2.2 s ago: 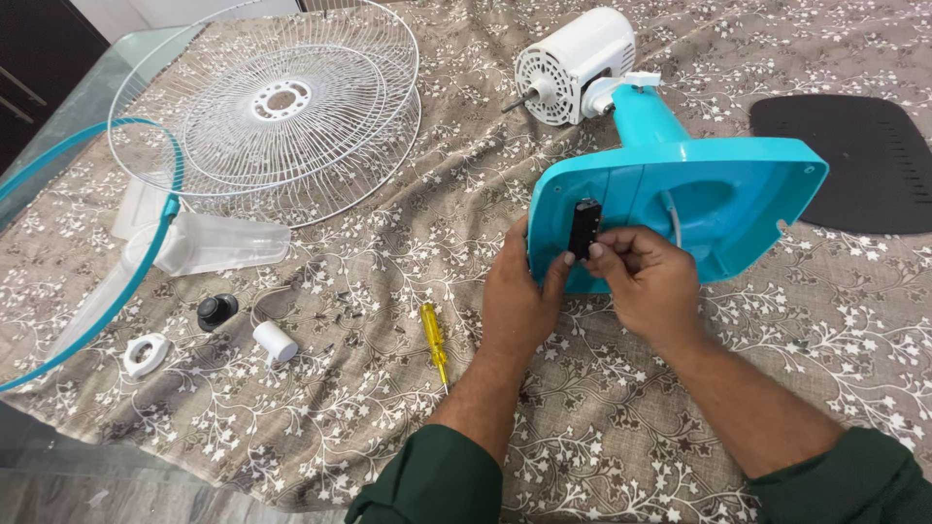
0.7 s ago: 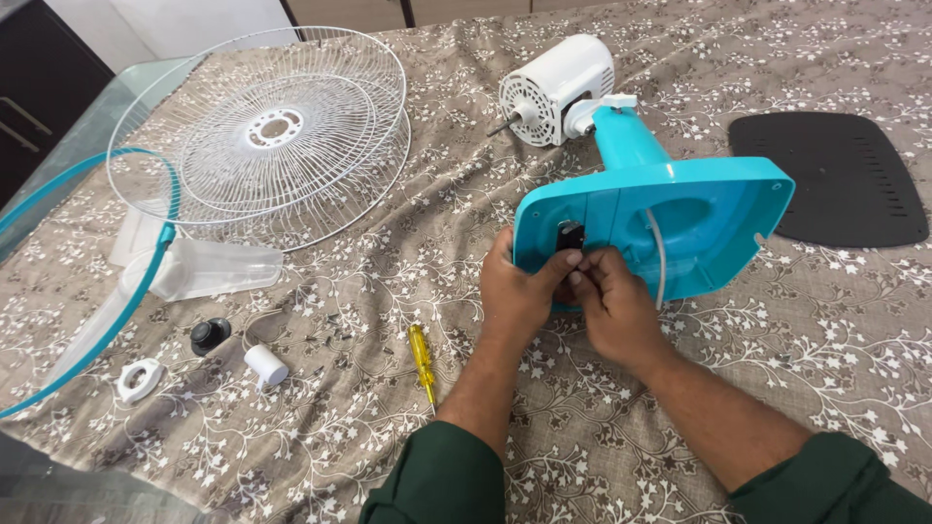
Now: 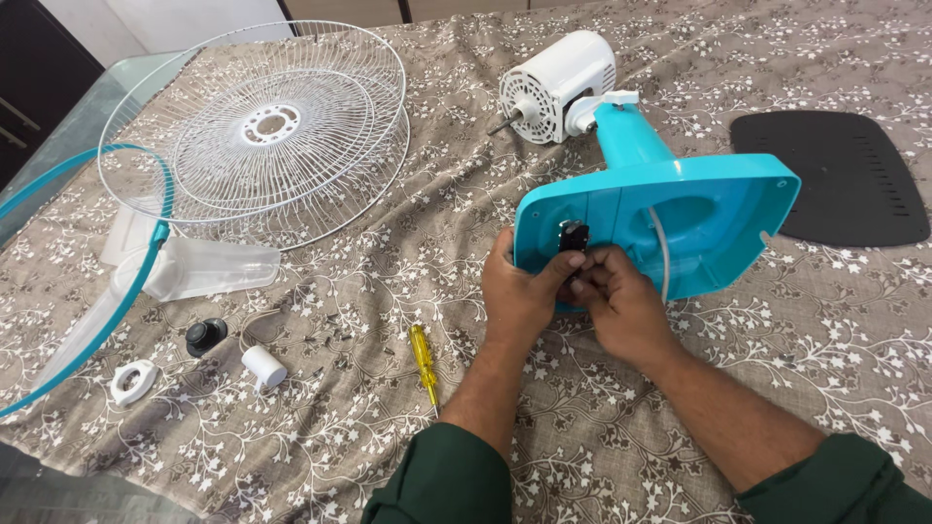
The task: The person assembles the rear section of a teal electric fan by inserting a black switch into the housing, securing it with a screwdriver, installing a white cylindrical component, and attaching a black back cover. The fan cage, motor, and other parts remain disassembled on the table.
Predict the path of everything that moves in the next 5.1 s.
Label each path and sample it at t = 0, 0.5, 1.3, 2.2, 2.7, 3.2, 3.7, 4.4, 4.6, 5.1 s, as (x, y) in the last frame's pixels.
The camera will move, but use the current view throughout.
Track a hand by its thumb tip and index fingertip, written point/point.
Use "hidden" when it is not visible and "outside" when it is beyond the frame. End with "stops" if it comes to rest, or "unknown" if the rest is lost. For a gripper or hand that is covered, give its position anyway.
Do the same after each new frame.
black switch: (572, 239) (578, 239) (567, 258) stops
small metal screw: hidden hidden hidden hidden hidden (434, 329) (442, 325) (455, 318) (459, 316) (573, 236)
left hand: (582, 254)/(549, 240) (586, 251)/(553, 240) (552, 272)/(501, 239) (294, 356)/(292, 340) (331, 338)/(330, 322) (439, 332)/(419, 321) (322, 340)/(320, 329) (353, 362)/(348, 363) (409, 338)/(408, 337) (478, 271)/(478, 263)
right hand: (577, 283)/(576, 269) (579, 284)/(585, 264) (558, 292)/(601, 268) (436, 354)/(445, 334) (440, 359)/(448, 344) (449, 344)/(441, 323) (460, 328)/(461, 320) (451, 336)/(456, 325) (460, 328)/(467, 315) (572, 244)/(581, 235)

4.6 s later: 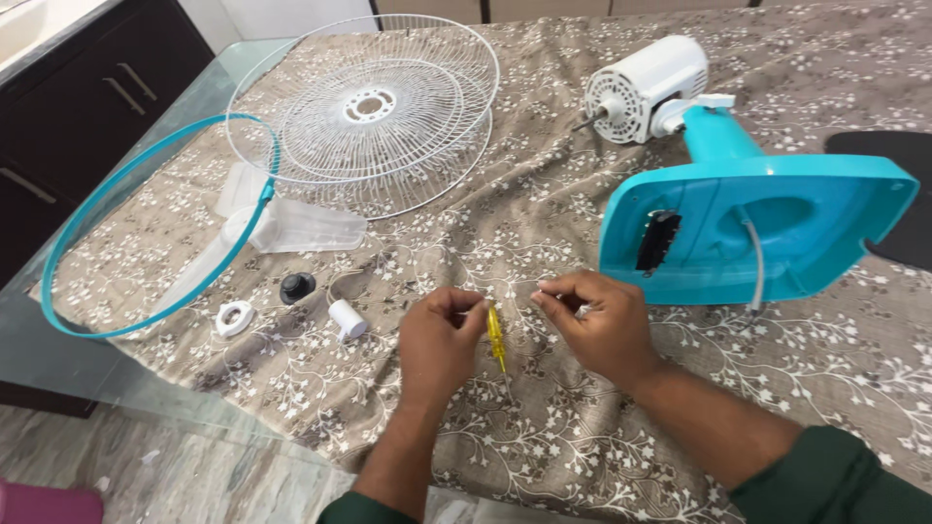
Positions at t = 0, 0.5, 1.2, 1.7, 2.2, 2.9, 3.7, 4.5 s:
yellow screwdriver: (497, 342) (497, 342) (497, 342) (497, 342) (497, 342) (509, 331) (525, 316) (688, 286)
small metal screw: (537, 288) (662, 222) (663, 211) (653, 207) (658, 209) hidden hidden hidden
left hand: (483, 306)/(481, 305) (555, 251)/(556, 244) (575, 253)/(573, 247) (580, 252)/(578, 246) (583, 255)/(584, 247) (548, 294)/(550, 293) (527, 300)/(523, 269) (634, 250)/(558, 190)
right hand: (538, 299)/(545, 288) (661, 229)/(671, 222) (660, 219)/(677, 216) (658, 216)/(663, 202) (658, 218)/(668, 197) (631, 304)/(648, 297) (616, 341)/(624, 325) (685, 281)/(656, 261)

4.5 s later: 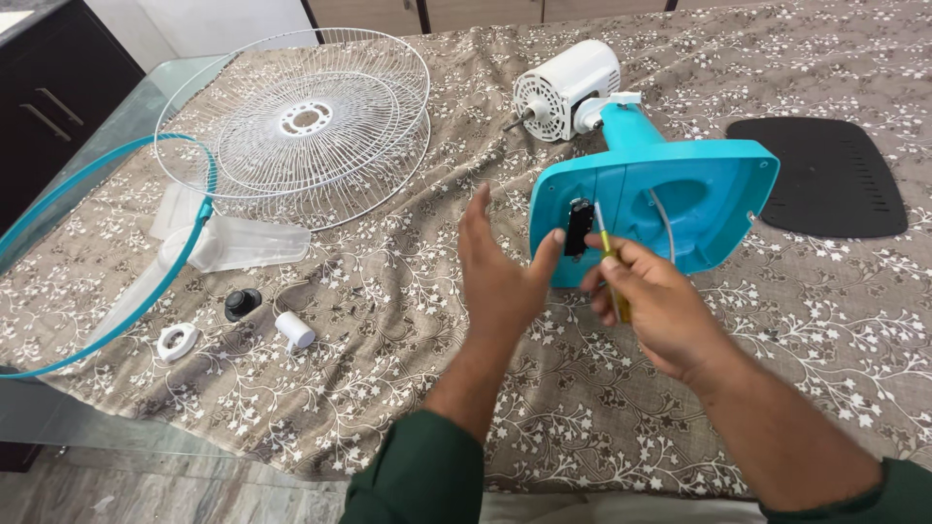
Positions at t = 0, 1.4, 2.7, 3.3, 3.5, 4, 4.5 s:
left hand: (559, 237)/(486, 186) (582, 205)/(551, 172) (580, 202)/(545, 173) (576, 203)/(544, 172) stops
right hand: (610, 262)/(586, 246) (613, 253)/(589, 258) (621, 239)/(593, 258) (603, 242)/(597, 256) (617, 239)/(586, 257) (631, 217)/(587, 246) (601, 238)/(595, 253)

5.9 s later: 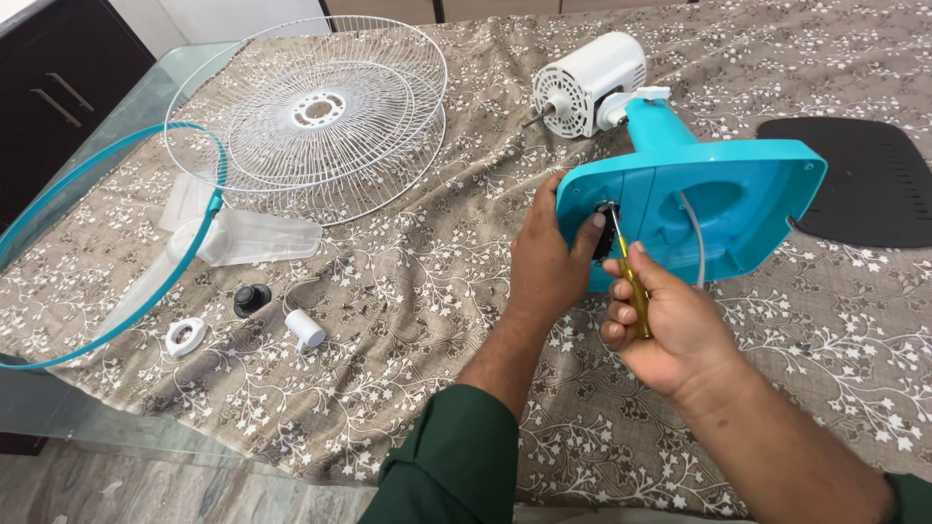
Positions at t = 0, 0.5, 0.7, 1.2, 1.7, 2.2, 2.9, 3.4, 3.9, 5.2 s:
yellow screwdriver: (631, 279) (627, 274) (630, 277) (623, 272) (626, 281) (618, 284) (532, 325) (535, 326) (570, 308) (645, 264)
left hand: (601, 215)/(559, 172) (601, 219)/(559, 174) (597, 216)/(558, 174) (573, 205)/(565, 173) (571, 202)/(562, 171) (573, 214)/(563, 173) (392, 295)/(387, 283) (486, 292)/(487, 283) (506, 286)/(497, 284) (592, 268)/(561, 231)
right hand: (643, 254)/(616, 273) (636, 244)/(610, 263) (632, 239)/(622, 263) (635, 243)/(607, 265) (626, 242)/(620, 263) (622, 248)/(605, 267) (517, 337)/(529, 321) (521, 341)/(537, 327) (536, 317)/(551, 299) (609, 280)/(613, 272)

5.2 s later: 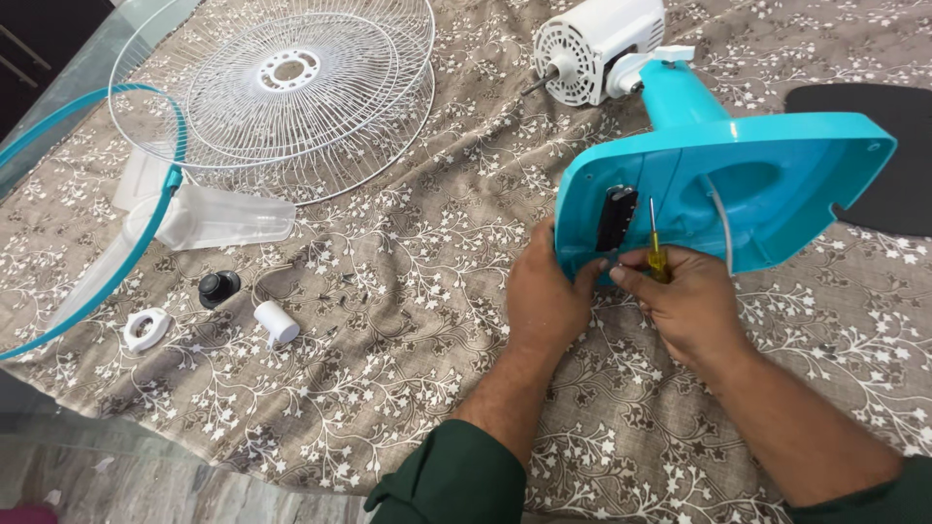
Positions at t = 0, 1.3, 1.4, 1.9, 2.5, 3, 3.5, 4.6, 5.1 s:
yellow screwdriver: (657, 256) (652, 257) (652, 254) (652, 247) (655, 251) (658, 249) (660, 253) (634, 309) (634, 306)
left hand: (599, 262)/(565, 220) (593, 257)/(565, 219) (592, 257)/(565, 219) (599, 260)/(565, 222) (603, 256)/(568, 220) (604, 260)/(553, 201) stops
right hand: (616, 273)/(621, 264) (610, 267)/(615, 265) (608, 263)/(615, 262) (608, 260)/(619, 261) (614, 263)/(621, 255) (615, 263)/(623, 259) (617, 265)/(618, 258) (626, 320)/(616, 301) (628, 316)/(615, 300)

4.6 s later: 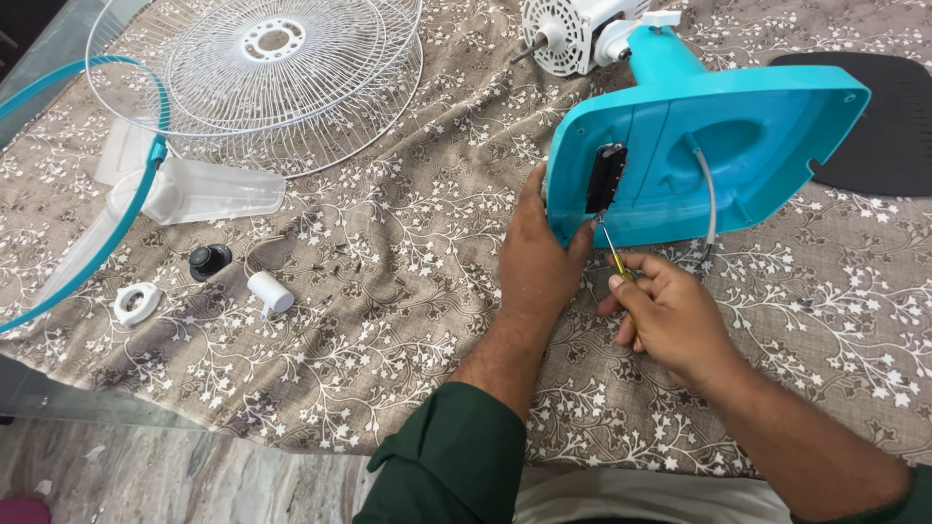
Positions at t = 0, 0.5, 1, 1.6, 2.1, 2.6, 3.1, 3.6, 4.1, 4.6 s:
yellow screwdriver: (623, 271) (624, 268) (629, 290) stops
left hand: (593, 226)/(536, 163) (596, 227)/(537, 163) (593, 223)/(550, 175) stops
right hand: (616, 282)/(605, 265) (618, 278)/(605, 264) (616, 265)/(617, 268) (613, 266)/(613, 276) (632, 254)/(615, 269) (630, 257)/(614, 268) (623, 261)/(615, 271) (616, 264)/(612, 270) stops

